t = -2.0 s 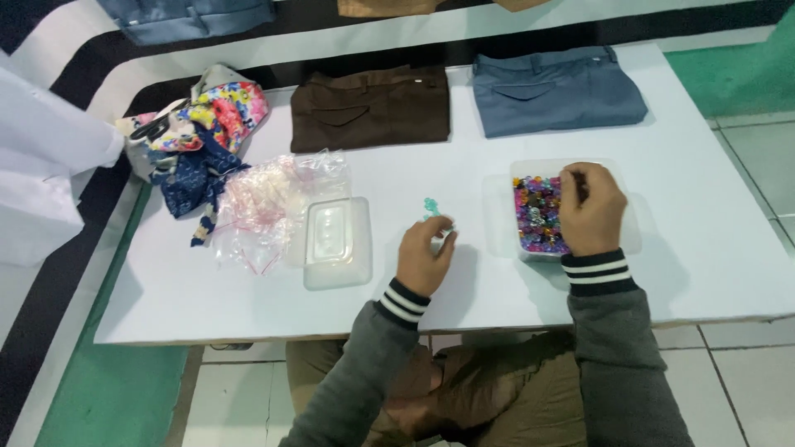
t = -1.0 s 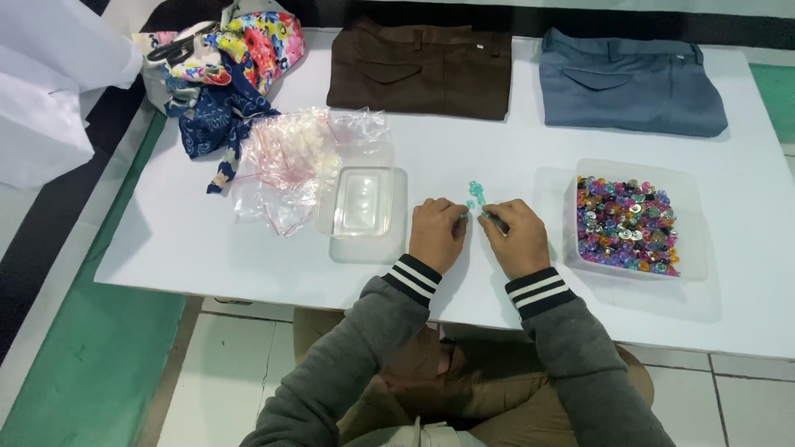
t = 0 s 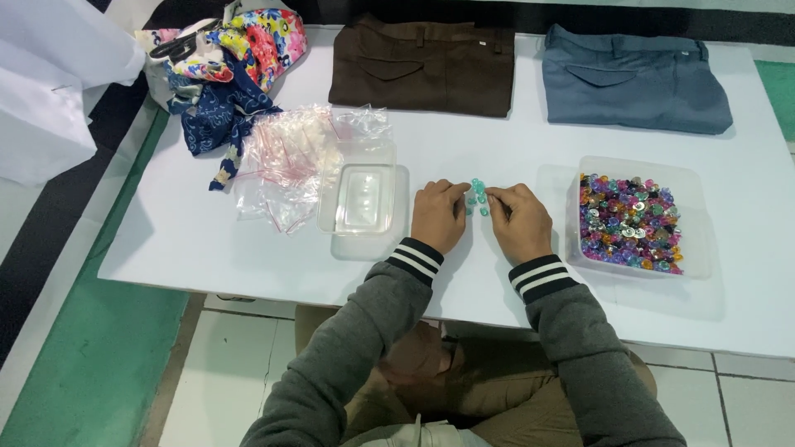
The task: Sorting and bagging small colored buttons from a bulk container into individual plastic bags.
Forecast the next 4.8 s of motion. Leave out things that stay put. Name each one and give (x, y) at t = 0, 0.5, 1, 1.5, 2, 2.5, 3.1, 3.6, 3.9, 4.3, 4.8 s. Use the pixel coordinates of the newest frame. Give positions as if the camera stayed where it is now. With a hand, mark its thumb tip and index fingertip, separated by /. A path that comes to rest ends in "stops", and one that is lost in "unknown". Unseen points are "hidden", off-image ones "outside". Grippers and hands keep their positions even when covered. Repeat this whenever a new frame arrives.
small clear zip bag: hidden hidden hidden hidden hidden (260, 212) (370, 245) (468, 255) (472, 259) (461, 257) (461, 257)
left hand: (460, 200)/(467, 190) (460, 202)/(467, 188) (439, 274)/(435, 246) (301, 256)/(285, 237) (292, 218)/(293, 214) (257, 221)/(256, 215) (352, 259)/(350, 252) (464, 250)/(458, 265) (467, 250)/(457, 270) (461, 261)/(463, 265) (466, 261)/(464, 272)
right hand: (493, 196)/(486, 193) (492, 197)/(488, 189) (490, 227)/(503, 211) (489, 276)/(490, 273) (401, 287)/(398, 275) (281, 206)/(278, 206) (381, 231)/(376, 233) (456, 273)/(466, 256) (451, 281)/(462, 272) (451, 279)/(456, 263) (465, 273)/(456, 264)

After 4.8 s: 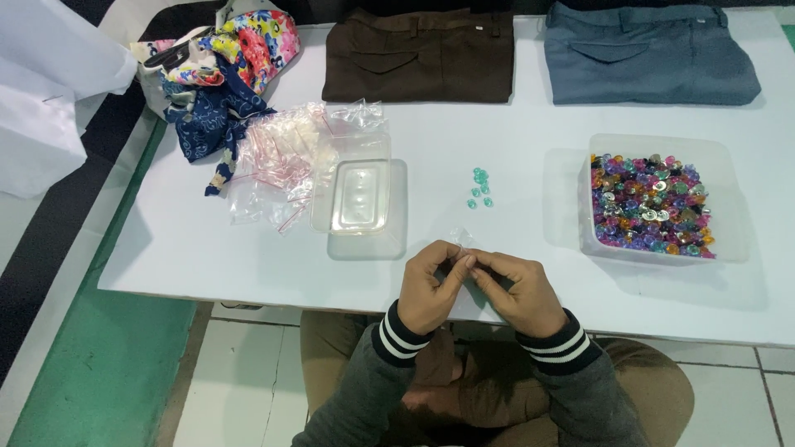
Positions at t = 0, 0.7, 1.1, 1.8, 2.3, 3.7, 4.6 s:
small clear zip bag: (465, 250) (477, 254) (470, 257) (478, 264) (477, 270) (462, 237) (438, 239)
left hand: (469, 253)/(469, 265) (480, 265)/(474, 279) (462, 266)/(458, 281) (497, 279)/(492, 237) (500, 286)/(497, 244) (471, 251)/(449, 212) (461, 246)/(439, 209)
right hand: (469, 267)/(459, 257) (497, 248)/(486, 251) (482, 259)/(476, 259) (493, 253)/(488, 232) (496, 256)/(486, 243) (477, 230)/(492, 203) (480, 205)/(484, 202)

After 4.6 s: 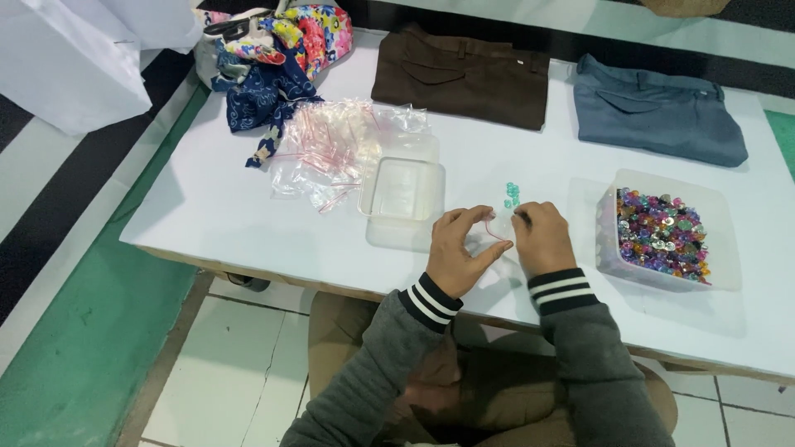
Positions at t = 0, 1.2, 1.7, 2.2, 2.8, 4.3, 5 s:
small clear zip bag: (488, 236) (485, 232) (484, 231) (482, 231) (480, 228) (483, 230) (464, 223)
bunch of teal buttons: (512, 195) (511, 193) (510, 192) (508, 189) (468, 234) (468, 241) (455, 233)
left hand: (510, 245)/(493, 210) (509, 240)/(489, 207) (508, 239)/(488, 206) (506, 238)/(486, 205) (505, 235)/(485, 202) (507, 237)/(487, 203) (482, 225)/(459, 195)
right hand: (515, 216)/(517, 214) (508, 207)/(512, 195) (506, 204)/(507, 200) (512, 208)/(512, 202) (533, 205)/(533, 197) (512, 198)/(513, 196) (461, 235)/(459, 220)

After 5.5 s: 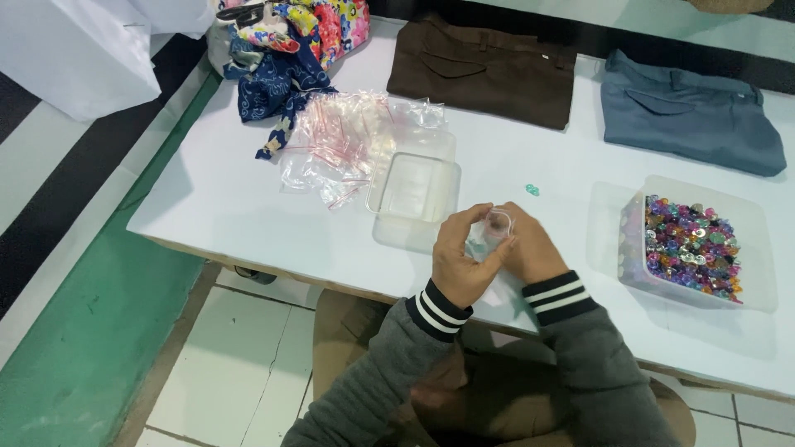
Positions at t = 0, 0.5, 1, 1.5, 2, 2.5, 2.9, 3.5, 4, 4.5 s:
small clear zip bag: (489, 232) (493, 235) (495, 234) (497, 234) (498, 236) (498, 236) (535, 241) (523, 249) stops
bunch of teal buttons: (477, 248) (482, 250) (481, 245) (484, 244) (484, 247) (486, 248) (507, 250) (534, 253) (535, 252) (530, 259)
left hand: (515, 238)/(490, 205) (519, 241)/(497, 205) (522, 240)/(498, 205) (525, 241)/(501, 206) (524, 243)/(499, 206) (524, 249)/(502, 201) (544, 248)/(545, 230) (506, 243)/(499, 250) (504, 250)/(497, 251) (513, 248)/(510, 250)
right hand: (493, 220)/(488, 207) (514, 219)/(510, 208) (557, 202)/(563, 188) (533, 193)/(533, 192) (520, 214)/(519, 207) (519, 237)/(516, 235) (556, 242)/(551, 242) (540, 252)/(542, 236) (552, 243)/(551, 241) (535, 258)/(532, 245)

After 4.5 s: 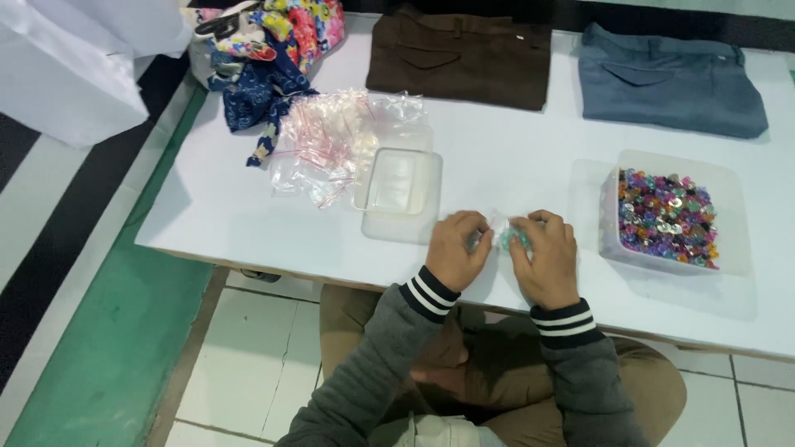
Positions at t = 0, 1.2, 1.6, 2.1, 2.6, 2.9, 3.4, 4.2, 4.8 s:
small clear zip bag: (507, 233) (400, 158) (398, 164) (403, 168) stops
bunch of teal buttons: (512, 238) (405, 165) (400, 167) (407, 167) (413, 165) stops
left hand: (491, 230)/(489, 232) (374, 153)/(370, 149) (383, 169)/(380, 165) (382, 173)/(386, 156) (504, 279)/(501, 253) (534, 290)/(541, 265) (650, 216)/(663, 192) (627, 234)/(623, 227) (630, 208)/(641, 196)
right hand: (515, 238)/(513, 225) (416, 147)/(411, 142) (403, 171)/(408, 173) (434, 172)/(427, 161) (526, 269)/(521, 264) (564, 295)/(556, 277) (667, 239)/(669, 201) (670, 236)/(658, 225) (700, 220)/(686, 201)

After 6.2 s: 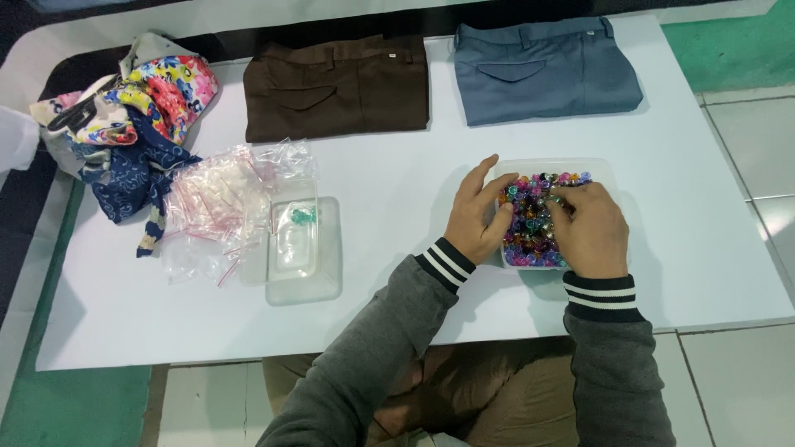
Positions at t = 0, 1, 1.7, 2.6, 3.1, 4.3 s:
left hand: (507, 205)/(517, 173) (517, 205)/(518, 196) (515, 203)/(512, 201) (535, 214)/(540, 200) (540, 216)/(544, 199) (532, 203)/(539, 191)
right hand: (553, 205)/(553, 195) (523, 210)/(515, 196) (550, 213)/(546, 201) (591, 212)/(572, 199) (589, 212)/(571, 192) (549, 191)/(544, 183)

